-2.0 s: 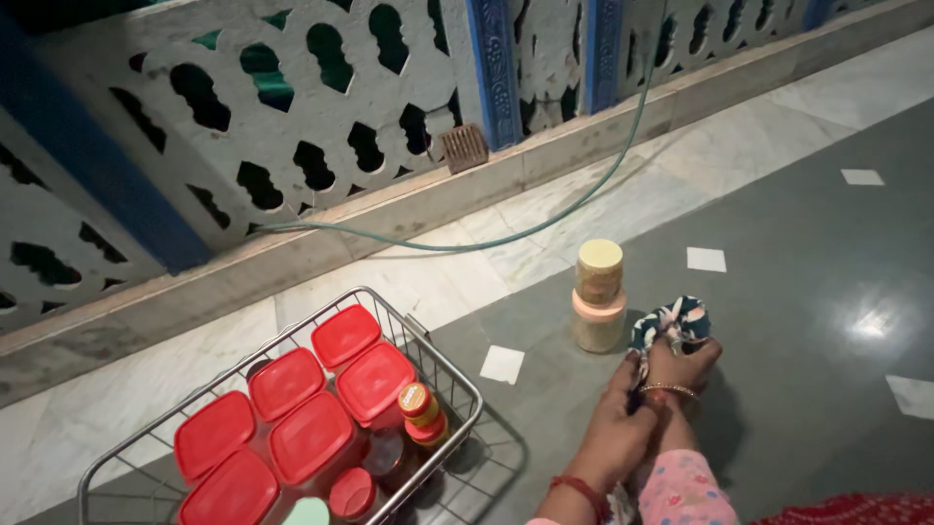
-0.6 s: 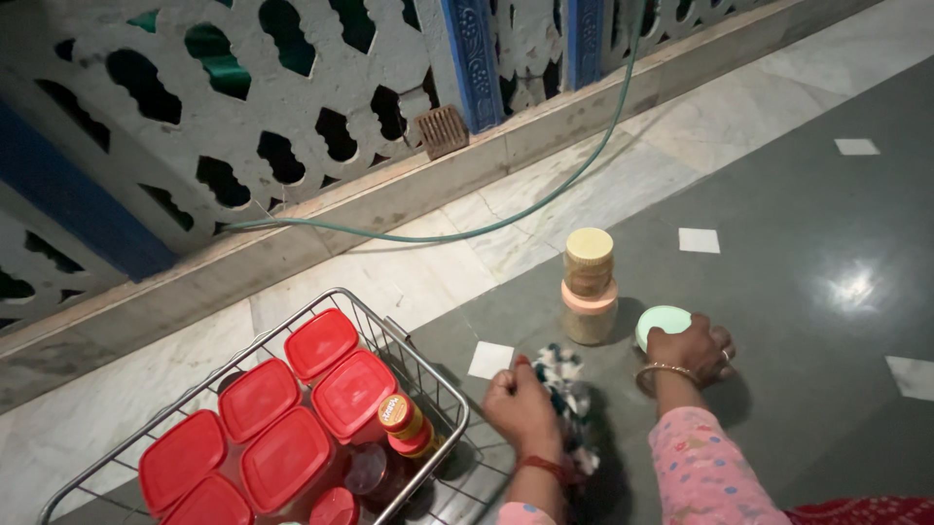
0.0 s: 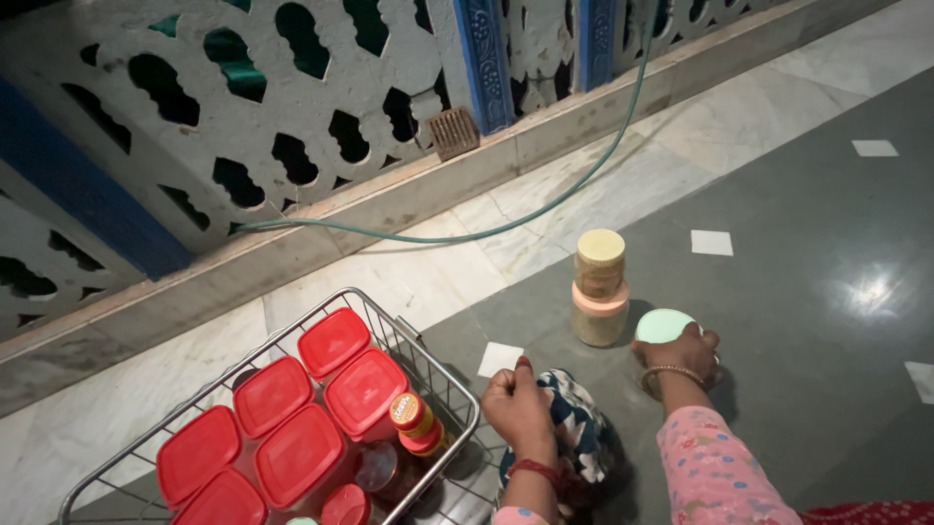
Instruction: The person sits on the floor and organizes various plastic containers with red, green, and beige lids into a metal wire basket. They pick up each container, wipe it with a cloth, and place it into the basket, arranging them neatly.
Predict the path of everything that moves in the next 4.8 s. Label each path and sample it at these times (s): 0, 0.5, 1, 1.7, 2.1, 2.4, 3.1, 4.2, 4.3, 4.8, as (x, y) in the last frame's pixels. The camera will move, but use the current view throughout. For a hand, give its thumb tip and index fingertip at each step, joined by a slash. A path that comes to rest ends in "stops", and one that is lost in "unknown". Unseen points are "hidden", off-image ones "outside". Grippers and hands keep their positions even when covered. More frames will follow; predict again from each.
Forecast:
large clear jar with mint green lid: (667, 344) (640, 354) (587, 381) (555, 405) (544, 414) (540, 413) (475, 382) (389, 440) (378, 446) (301, 496)
dark teal floral cloth: (572, 430) (572, 435) (565, 446) (545, 477) (537, 494) (527, 498) (465, 517) outside outside outside
left hand: (520, 359)/(529, 391) (530, 360)/(538, 393) (526, 365)/(531, 399) (511, 380)/(519, 416) (503, 392)/(502, 421) (490, 405)/(482, 428) (433, 395)/(419, 389) (388, 484)/(360, 471) (376, 496)/(348, 479) outside
right hand: (634, 348)/(686, 329) (610, 361)/(668, 336) (565, 389)/(612, 354) (562, 399)/(579, 383) (556, 408)/(570, 395) (519, 408)/(568, 395) (457, 377)/(504, 315) (369, 438)/(405, 362) (357, 447)/(392, 369) (281, 477)/(314, 408)

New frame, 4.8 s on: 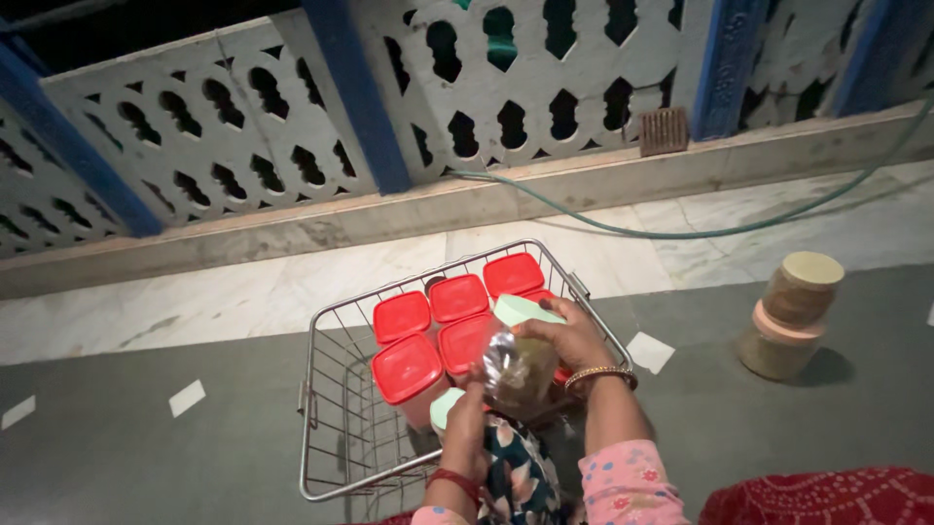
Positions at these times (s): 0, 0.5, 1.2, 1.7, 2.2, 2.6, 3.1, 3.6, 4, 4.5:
large clear jar with mint green lid: (520, 356) (488, 350) (464, 353) (418, 374) (379, 392) (344, 412) (340, 431) (344, 435) (348, 438) (355, 439)
dark teal floral cloth: (518, 470) (510, 455) (483, 446) (445, 462) (409, 484) (383, 500) (380, 508) (385, 513) stops
left hand: (476, 371)/(494, 377) (434, 354)/(477, 348) (414, 351)/(450, 345) (366, 382)/(410, 376) (345, 421)/(357, 429) (321, 442)/(323, 447) (314, 434)/(331, 452) (336, 440)/(325, 456) (340, 448)/(333, 461) (341, 458)/(336, 463)
right hand: (521, 330)/(539, 302) (489, 319)/(502, 298) (467, 312)/(470, 305) (413, 333)/(417, 328) (361, 374)/(386, 340) (322, 419)/(355, 364) (323, 445)/(343, 389) (333, 439)/(345, 395) (340, 447)/(350, 401) (355, 455)/(359, 428)

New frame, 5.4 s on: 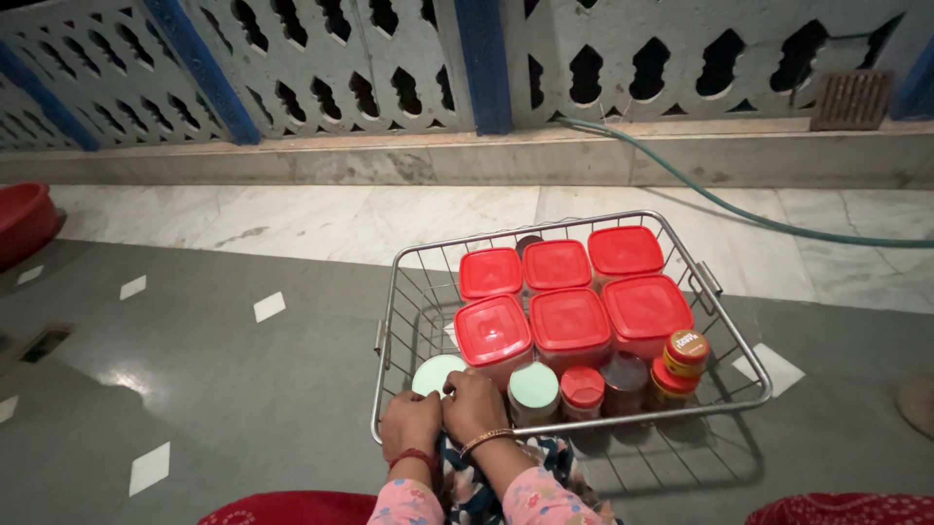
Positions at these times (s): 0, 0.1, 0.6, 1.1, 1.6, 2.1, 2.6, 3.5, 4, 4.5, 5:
dark teal floral cloth: (467, 486) (469, 485) (500, 479) (538, 489) (535, 485) (598, 483) (624, 455) (635, 467) (709, 462) (778, 484) (816, 505)
metal wire basket: (560, 334) (560, 334) (560, 334) (560, 334) (560, 334) (573, 337) (583, 330) (586, 329) (604, 333) (615, 332) (634, 321)
left hand: (434, 397)/(423, 400) (434, 393)/(425, 398) (450, 374)/(453, 385) (487, 361)/(492, 373) (508, 354)/(520, 381) (584, 350)/(581, 362) (614, 371)/(597, 351) (616, 436)/(608, 437) (707, 432)/(698, 425) (789, 406)/(772, 401) (835, 399)/(822, 380)
right hand: (448, 396)/(450, 392) (447, 394)/(448, 390) (462, 389)/(468, 394) (510, 376)/(517, 388) (528, 387)/(528, 395) (589, 361)/(591, 370) (616, 333)/(634, 359) (639, 325)/(653, 356) (685, 346)/(714, 370) (762, 371)/(788, 389) (821, 382)/(842, 406)

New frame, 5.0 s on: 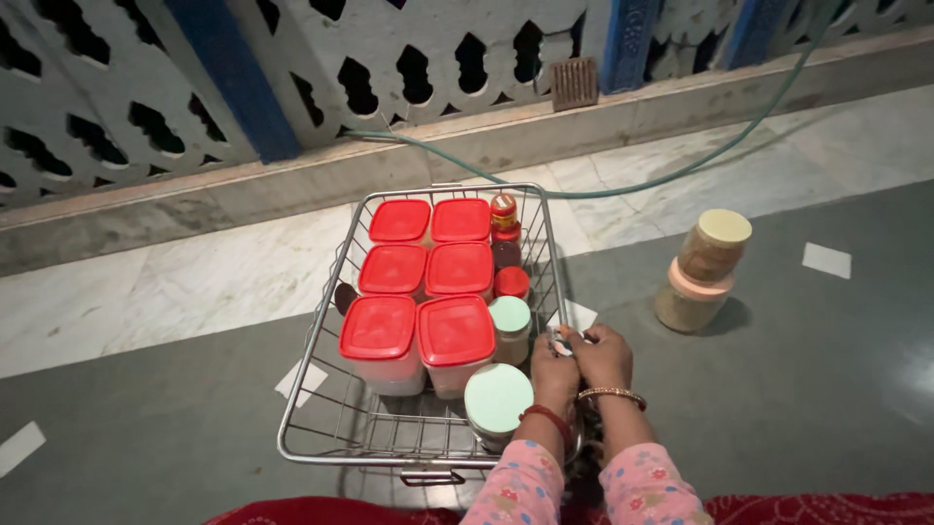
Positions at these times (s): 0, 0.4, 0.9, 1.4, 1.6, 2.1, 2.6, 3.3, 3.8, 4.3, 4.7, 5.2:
small jar with pale yellow lid: (715, 245) (715, 245) (715, 245) (726, 189) (735, 181) (740, 182) (733, 183) (732, 183) (730, 187) (731, 197) (785, 189) (846, 284)
dark teal floral cloth: (584, 430) (603, 427) (640, 334) (667, 343) (676, 345) (683, 353) (688, 339) (692, 335) (691, 339) (686, 349) (662, 340) (628, 370)
left hand: (573, 342)/(564, 329) (596, 339)/(588, 337) (676, 304)/(660, 277) (701, 278)/(695, 258) (705, 271)/(696, 252) (707, 275)/(698, 256) (705, 274)/(703, 261) (701, 275)/(692, 262) (698, 275)/(692, 261) (694, 271)/(688, 259) (664, 261)/(651, 252) (588, 262)/(590, 277)
right hand: (564, 331)/(583, 344) (596, 317)/(607, 327) (669, 264)/(692, 262) (685, 243)/(753, 224) (689, 240)/(759, 215) (688, 244)/(748, 220) (684, 230)/(744, 210) (698, 230)/(740, 215) (693, 240)/(748, 225) (680, 253)/(738, 232) (664, 236)/(722, 228) (606, 265)/(653, 251)

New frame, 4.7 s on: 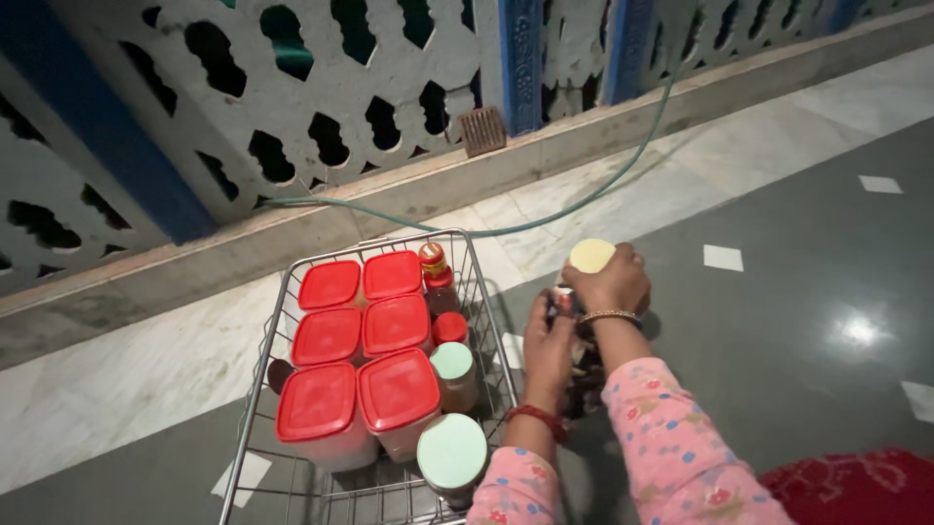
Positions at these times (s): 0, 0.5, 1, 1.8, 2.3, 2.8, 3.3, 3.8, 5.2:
large clear jar with mint green lid: (455, 459) (455, 459) (455, 459) (455, 459) (455, 459) (455, 459) (455, 459) (444, 463) (342, 497)
small jar with pale yellow lid: (591, 271) (536, 311) (507, 361) (489, 383) (427, 392) (368, 422) (403, 399) (465, 387) (446, 421)
dark teal floral cloth: (584, 372) (551, 416) (542, 472) (536, 479) (497, 487) (512, 457) (481, 483) (516, 487) (509, 499)
left hand: (567, 298)/(557, 289) (497, 312)/(504, 324) (421, 360)/(438, 376) (446, 387)/(454, 388) (416, 383)/(418, 397) (352, 417)/(353, 416) (376, 390)/(400, 394) (463, 450)/(429, 435) (393, 478)/(313, 468)
right hand: (565, 271)/(615, 255) (511, 316)/(553, 292) (494, 363)/(522, 325) (483, 386)/(489, 337) (429, 414)/(436, 348) (380, 460)/(376, 393) (399, 431)/(407, 362) (459, 402)/(469, 361) (439, 442)/(461, 378)

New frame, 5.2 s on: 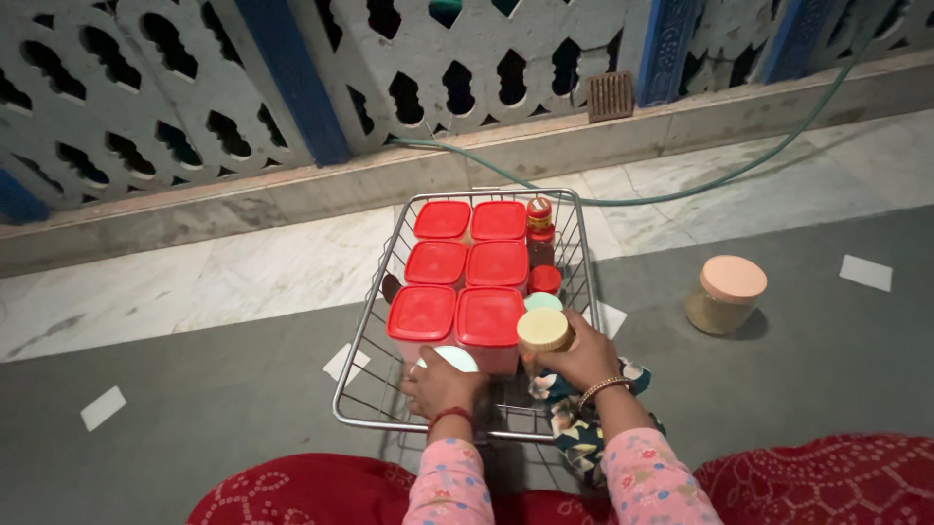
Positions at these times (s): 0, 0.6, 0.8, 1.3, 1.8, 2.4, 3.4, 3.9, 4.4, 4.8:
large clear jar with mint green lid: (450, 376) (432, 375) (425, 377) (402, 387) (410, 381) (424, 385) stops
small jar with pale yellow lid: (541, 344) (545, 342) (546, 344) (546, 341) (546, 339) (546, 338) (540, 372) (545, 365) (547, 359) (547, 355)
dark teal floral cloth: (587, 420) (586, 416) (587, 419) (585, 416) (587, 416) (587, 418) (594, 425) (615, 411) stops
left hand: (490, 375)/(428, 351) (461, 373)/(416, 346) (453, 382)/(409, 344) (432, 366)/(403, 347) (437, 368)/(428, 360) (495, 336)/(494, 352) (531, 372)/(524, 367) (547, 378)/(530, 364) (546, 375)/(537, 359) (546, 360)/(537, 353)
right hand: (534, 358)/(561, 312) (535, 355)/(560, 316) (536, 355)/(561, 316) (538, 354)/(561, 314) (537, 353)/(560, 315) (538, 352)/(563, 316) (541, 386)/(553, 362) (550, 383)/(557, 368) (553, 377)/(557, 364) (548, 368)/(555, 359)

